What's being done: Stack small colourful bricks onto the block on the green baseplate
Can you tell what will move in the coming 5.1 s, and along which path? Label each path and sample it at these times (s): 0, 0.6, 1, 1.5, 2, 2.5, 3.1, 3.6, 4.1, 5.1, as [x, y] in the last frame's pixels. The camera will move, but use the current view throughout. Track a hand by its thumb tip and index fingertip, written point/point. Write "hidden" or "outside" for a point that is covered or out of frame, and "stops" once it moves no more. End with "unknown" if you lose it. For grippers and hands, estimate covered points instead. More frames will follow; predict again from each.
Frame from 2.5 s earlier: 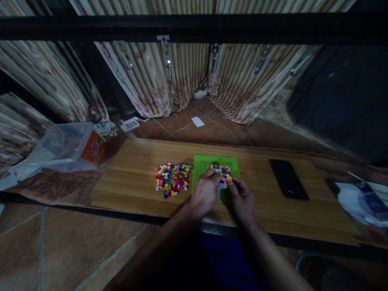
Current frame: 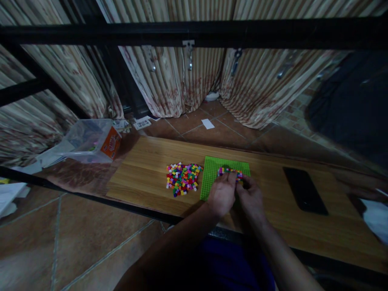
left hand: [232, 184]/[238, 174] [184, 172]/[191, 166] [188, 170]/[191, 171] [191, 171]/[192, 171] [191, 170]/[192, 173] [194, 169]/[195, 170] [230, 186]/[231, 189] [230, 182]/[231, 184] [229, 184]/[231, 181] [227, 185]/[231, 181]
right hand: [236, 181]/[238, 175] [240, 184]/[239, 181] stops

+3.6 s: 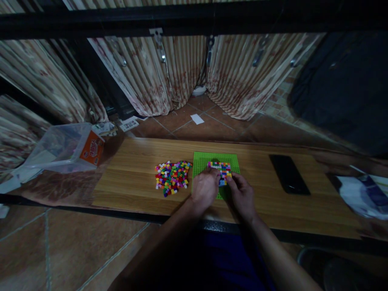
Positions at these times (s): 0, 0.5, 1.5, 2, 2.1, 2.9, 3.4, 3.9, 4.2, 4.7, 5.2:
left hand: [218, 176]/[220, 177] [217, 177]/[220, 175] [216, 179]/[220, 174] [178, 176]/[182, 170] [176, 174]/[179, 167] [194, 172]/[199, 170] [213, 179]/[220, 177] [215, 177]/[216, 172] [216, 175]/[217, 168] [214, 178]/[216, 168] [213, 178]/[216, 166]

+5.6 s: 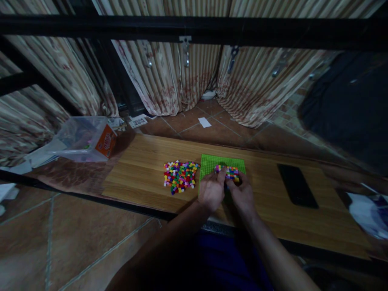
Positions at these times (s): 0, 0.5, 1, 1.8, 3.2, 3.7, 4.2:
red strip of small bricks: hidden hidden hidden hidden [168, 175] [195, 184] [203, 192]
small pink brick: hidden hidden hidden hidden hidden [202, 183] [210, 197]
left hand: [222, 181]/[225, 168] [201, 188]/[204, 176] [165, 181]/[169, 176] [171, 177]/[173, 177] [168, 175]/[169, 174] [191, 183]/[191, 180] [209, 198]/[206, 191]
right hand: [227, 178]/[234, 170] [229, 179]/[235, 175] [239, 181]/[240, 177] [238, 182]/[237, 181] [238, 182]/[236, 182] [228, 186]/[225, 180] [213, 195]/[210, 193]

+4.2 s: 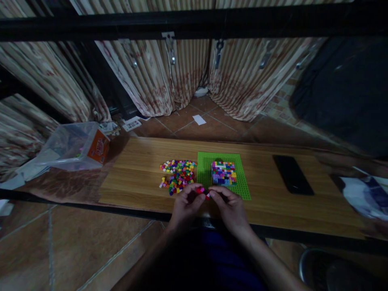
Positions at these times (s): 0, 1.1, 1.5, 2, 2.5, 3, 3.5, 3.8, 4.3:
small pink brick: [208, 195] [222, 177] [217, 175] [219, 173] [220, 171] [220, 171] hidden hidden hidden
left hand: [207, 196]/[204, 189] [211, 193]/[211, 194] [210, 194]/[210, 197] [210, 195]/[209, 198] [210, 196]/[209, 200] [210, 195]/[209, 200] [207, 192]/[206, 195] [207, 194]/[207, 197] [210, 196]/[210, 198]
right hand: [211, 192]/[207, 191] [225, 182]/[222, 180] [220, 177]/[218, 176] [222, 174]/[220, 174] [222, 172]/[221, 172] [222, 173]/[220, 172] [222, 175]/[220, 174] [207, 187]/[204, 185] [206, 190]/[203, 191]

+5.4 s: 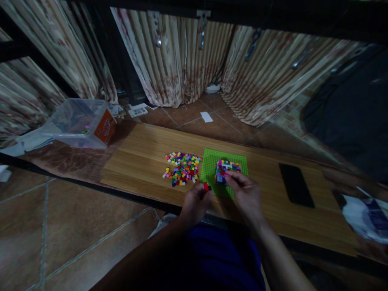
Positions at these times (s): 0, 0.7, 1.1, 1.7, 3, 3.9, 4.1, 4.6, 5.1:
right hand: [225, 176]/[224, 174] [221, 173]/[216, 172] [222, 173]/[217, 172] [221, 179]/[217, 173] [210, 188]/[208, 188] [224, 177]/[221, 176] [224, 176]/[221, 177] [225, 179]/[221, 176] [224, 181]/[219, 178]

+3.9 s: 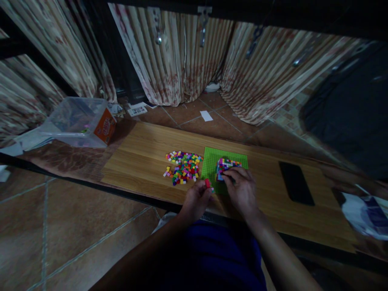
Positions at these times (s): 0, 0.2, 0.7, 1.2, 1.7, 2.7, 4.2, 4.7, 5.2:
right hand: [224, 175]/[222, 175] [225, 174]/[222, 175] [226, 178]/[222, 175] [224, 179]/[219, 176] [229, 182]/[225, 176] [213, 190]/[209, 191] [229, 178]/[226, 177] [227, 176]/[224, 176] [227, 174]/[224, 173]

